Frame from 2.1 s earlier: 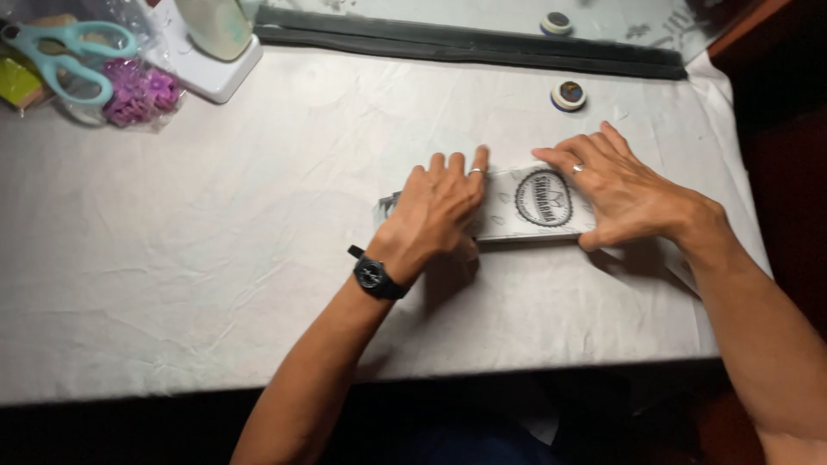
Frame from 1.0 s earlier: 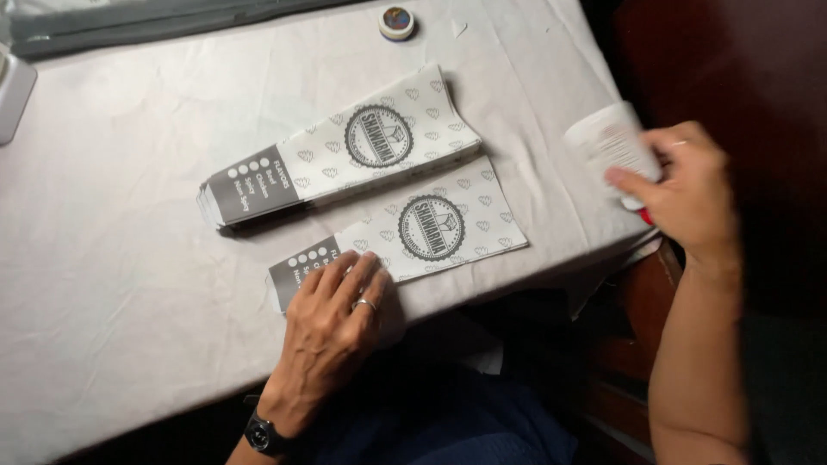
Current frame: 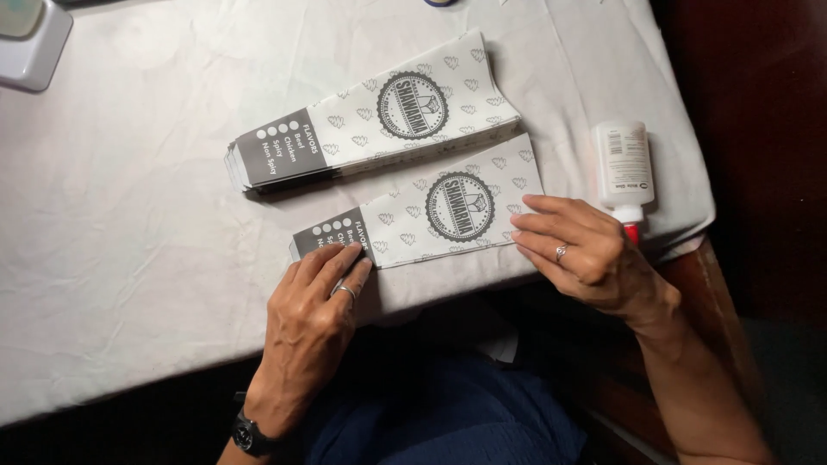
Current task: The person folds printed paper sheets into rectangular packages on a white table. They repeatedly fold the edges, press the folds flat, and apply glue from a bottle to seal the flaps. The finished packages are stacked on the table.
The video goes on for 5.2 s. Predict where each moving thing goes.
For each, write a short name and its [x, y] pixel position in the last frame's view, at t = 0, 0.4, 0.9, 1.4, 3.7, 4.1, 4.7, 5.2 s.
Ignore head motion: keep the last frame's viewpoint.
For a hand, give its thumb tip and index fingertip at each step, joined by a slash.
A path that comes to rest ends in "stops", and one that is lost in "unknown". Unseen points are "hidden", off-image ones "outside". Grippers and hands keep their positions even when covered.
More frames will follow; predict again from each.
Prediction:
white glue bottle with red nozzle: [624, 172] [624, 172] [624, 172] [624, 172] [703, 226] [665, 219] [622, 215] [598, 219]
left hand: [340, 275]/[364, 262] [340, 273]/[363, 260] [348, 265]/[376, 260] [404, 240]/[386, 256] [402, 279]/[404, 248] [377, 253]/[382, 253] [362, 219]/[353, 222] [357, 204]/[348, 213]
right hand: [520, 241]/[517, 234] [518, 234]/[518, 232] [476, 235]/[482, 222] [483, 245]/[470, 165] [697, 235]/[767, 226] [653, 235]/[719, 209] [607, 222]/[664, 211] [582, 228]/[636, 216]

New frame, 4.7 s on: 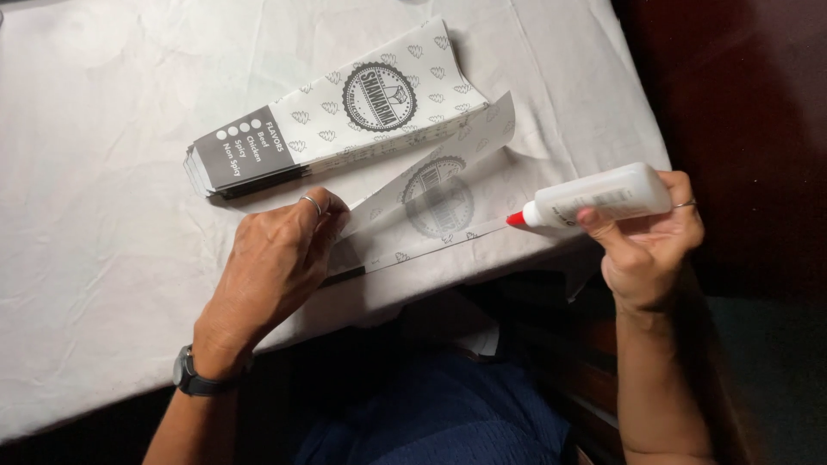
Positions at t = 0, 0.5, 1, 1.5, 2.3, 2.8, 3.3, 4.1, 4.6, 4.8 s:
white glue bottle with red nozzle: [597, 200] [570, 207] [476, 228] [346, 264] [472, 283] [529, 264] [606, 186] [643, 196] [558, 226] [640, 205]
printed shawarma paper wrapper: [411, 213] [406, 211] [398, 197] [398, 193] [410, 217] [400, 224] [153, 247] [75, 257] stops
printed shawarma paper wrapper: hidden hidden hidden hidden hidden hidden [339, 113] [362, 206] [374, 228] [373, 228]
left hand: [338, 218]/[328, 222] [331, 202]/[322, 212] [327, 192]/[324, 203] [328, 196]/[332, 194] [342, 287]/[361, 269] [381, 309]/[366, 273] [102, 293]/[39, 270] [326, 257]/[338, 243] [318, 282]/[333, 270] [320, 278]/[334, 266]
right hand: [583, 207]/[637, 193] [559, 215]/[611, 199] [474, 238]/[520, 213] [339, 285]/[377, 236] [459, 287]/[464, 244] [538, 264]/[536, 213] [613, 177]/[618, 152] [653, 197]/[663, 168] [570, 230]/[563, 200] [638, 214]/[651, 204]

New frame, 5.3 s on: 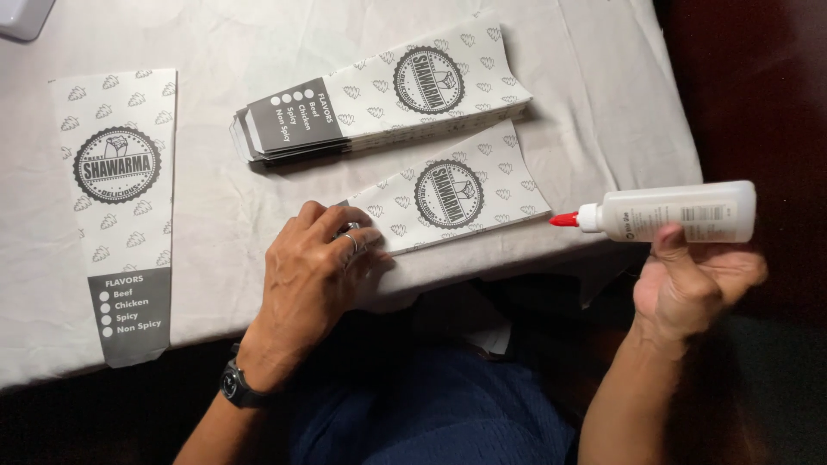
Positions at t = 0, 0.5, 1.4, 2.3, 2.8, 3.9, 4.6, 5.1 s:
white glue bottle with red nozzle: [669, 213] [626, 196] [547, 209] [581, 178] [589, 185] stops
printed shawarma paper wrapper: [420, 207] [424, 207] [411, 195] [391, 212] [412, 207] [409, 212] [414, 206] [405, 214]
left hand: [388, 248]/[377, 239] [357, 205]/[347, 210] [350, 189]/[345, 194] [343, 259]/[341, 244] [320, 265]/[328, 261] [325, 267]/[344, 261] [362, 235]/[324, 190] [377, 266]/[312, 217]
right hand: [665, 221]/[678, 227] [619, 203]/[656, 196] [552, 220]/[613, 196] [596, 163]/[622, 147] [501, 229]/[492, 221] [427, 238]/[420, 193] [438, 241]/[465, 137] [450, 270]/[489, 149]

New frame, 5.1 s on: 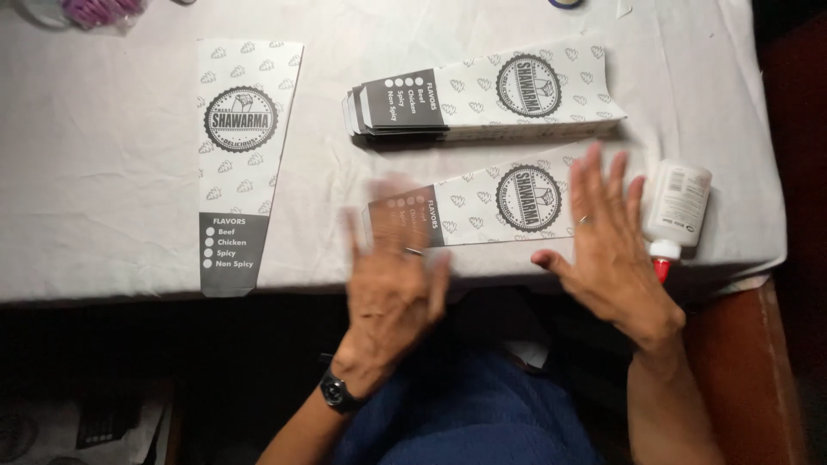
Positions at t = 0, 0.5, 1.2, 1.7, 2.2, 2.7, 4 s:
white glue bottle with red nozzle: [677, 209] [677, 209] [674, 202] [780, 213] [741, 217] [655, 214] [467, 210]
printed shawarma paper wrapper: [494, 205] [473, 245] [235, 157] stops
printed shawarma paper wrapper: [490, 93] [490, 93] [502, 193] [496, 196] [499, 196] [503, 199] [513, 163]
left hand: [452, 251]/[410, 193] [428, 273]/[430, 262] [401, 225]/[413, 198] [457, 240]/[456, 219] [464, 228]/[468, 211] [449, 193]/[441, 197] [453, 163]/[447, 168]
right hand: [524, 265]/[582, 157] [577, 162]/[585, 120] [653, 198]/[683, 177] [785, 224]/[788, 215] [740, 233]/[783, 222] [653, 225]/[693, 225] [485, 225]/[510, 207]

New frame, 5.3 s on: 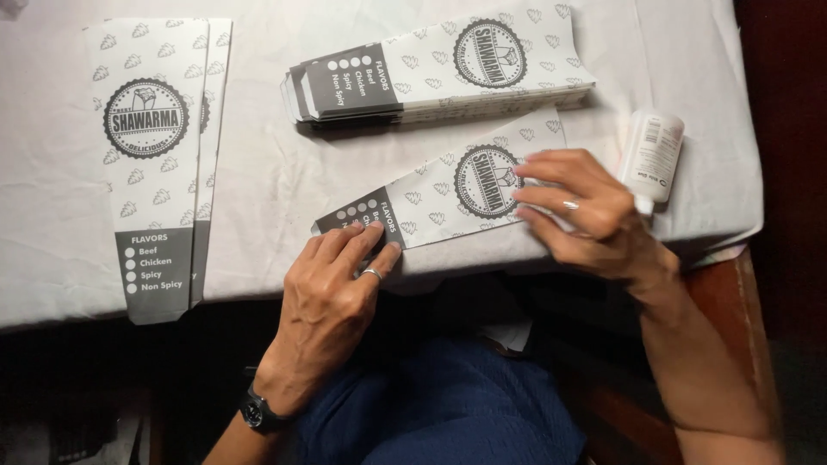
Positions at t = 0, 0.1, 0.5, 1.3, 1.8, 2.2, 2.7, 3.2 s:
printed shawarma paper wrapper: [454, 196] [455, 196] [454, 196] [454, 199] [457, 198] [448, 198] [426, 243] [161, 176]
printed shawarma paper wrapper: [447, 66] [447, 66] [447, 66] [447, 66] [447, 66] [447, 66] [473, 87] [471, 185]
left hand: [377, 249]/[393, 247] [377, 249]/[391, 247] [371, 251]/[390, 247] [399, 260]/[389, 249] [460, 204]/[431, 155] [375, 244]/[298, 197] [347, 262]/[368, 228] [182, 190]/[181, 165]
right hand: [520, 209]/[518, 196] [500, 221]/[496, 193] [537, 214]/[530, 198] [509, 218]/[491, 143] [519, 219]/[507, 125] [521, 224]/[513, 122] [541, 101]/[501, 93] [645, 163]/[697, 122]

